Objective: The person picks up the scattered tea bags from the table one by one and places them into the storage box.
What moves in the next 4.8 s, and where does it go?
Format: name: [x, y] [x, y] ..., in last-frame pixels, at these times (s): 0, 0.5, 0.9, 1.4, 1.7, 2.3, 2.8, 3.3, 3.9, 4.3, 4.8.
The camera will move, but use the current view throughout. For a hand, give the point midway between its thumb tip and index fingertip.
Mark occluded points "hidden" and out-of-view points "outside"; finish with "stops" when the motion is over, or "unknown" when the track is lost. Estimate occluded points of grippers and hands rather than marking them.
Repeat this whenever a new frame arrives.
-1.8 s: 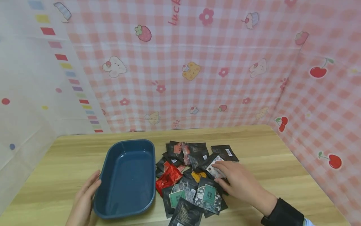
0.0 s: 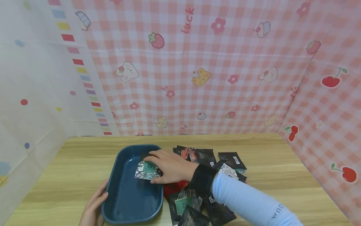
black tea bag with teal label: [193, 218] [193, 218] [193, 218] [193, 218] [193, 218] [193, 218] [193, 218] [188, 220] [184, 222] [174, 187] [146, 163]
right hand: [149, 168] [142, 161] unknown

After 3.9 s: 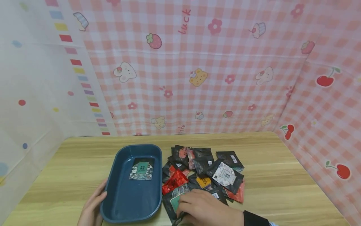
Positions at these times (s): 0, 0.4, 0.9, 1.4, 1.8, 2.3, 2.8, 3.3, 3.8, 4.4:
black tea bag with teal label: [180, 219] [171, 184] [144, 161] [144, 158] [143, 164] [148, 175] stops
right hand: [179, 214] [168, 185] [149, 158] [144, 153] [145, 154] [152, 153] [162, 165] [173, 189] [174, 199] [175, 198]

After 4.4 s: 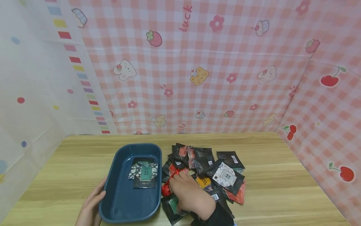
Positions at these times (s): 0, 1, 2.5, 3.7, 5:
black tea bag with green label and gray pattern: [175, 206] [167, 164] [144, 169] stops
black tea bag with white label: [225, 176] [225, 176] [225, 176] [219, 177] [194, 160]
right hand: [175, 198] [169, 161] [152, 157] [209, 170] [194, 162]

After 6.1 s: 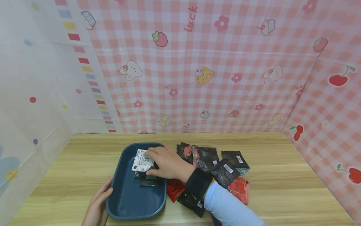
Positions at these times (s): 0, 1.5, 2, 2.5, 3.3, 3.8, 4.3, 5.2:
black tea bag with white label: [144, 161] [149, 170] stops
shiny red tea packet: [175, 189] [176, 184] [176, 183] [181, 174] [159, 151] [145, 154] [146, 159] [147, 163]
right hand: [146, 162] [179, 171] [180, 174] [182, 166] [162, 149] [148, 149] [150, 156] [206, 155]

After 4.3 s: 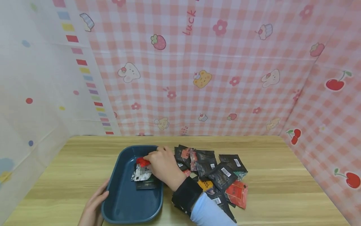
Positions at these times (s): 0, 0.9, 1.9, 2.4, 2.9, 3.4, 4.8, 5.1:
black and coral-red tea bag: [223, 176] [223, 176] [220, 162] [209, 149] [166, 154] [144, 169] [137, 191] [137, 191]
right hand: [147, 159] [204, 158] [217, 161] [209, 146] [170, 154] [148, 171] [174, 159] [189, 160]

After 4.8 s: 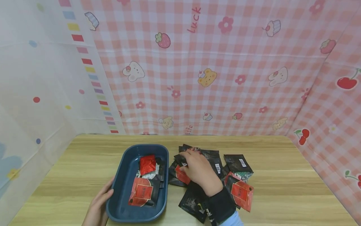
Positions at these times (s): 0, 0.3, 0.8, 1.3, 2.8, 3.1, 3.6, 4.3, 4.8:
black tea bag with barcode: [213, 164] [213, 164] [213, 164] [207, 164] [143, 187] [139, 201] [141, 203] [147, 198] [147, 198]
right hand: [178, 159] [193, 159] [209, 161] [209, 157] [148, 179] [143, 191] [143, 194] [154, 174] [181, 161]

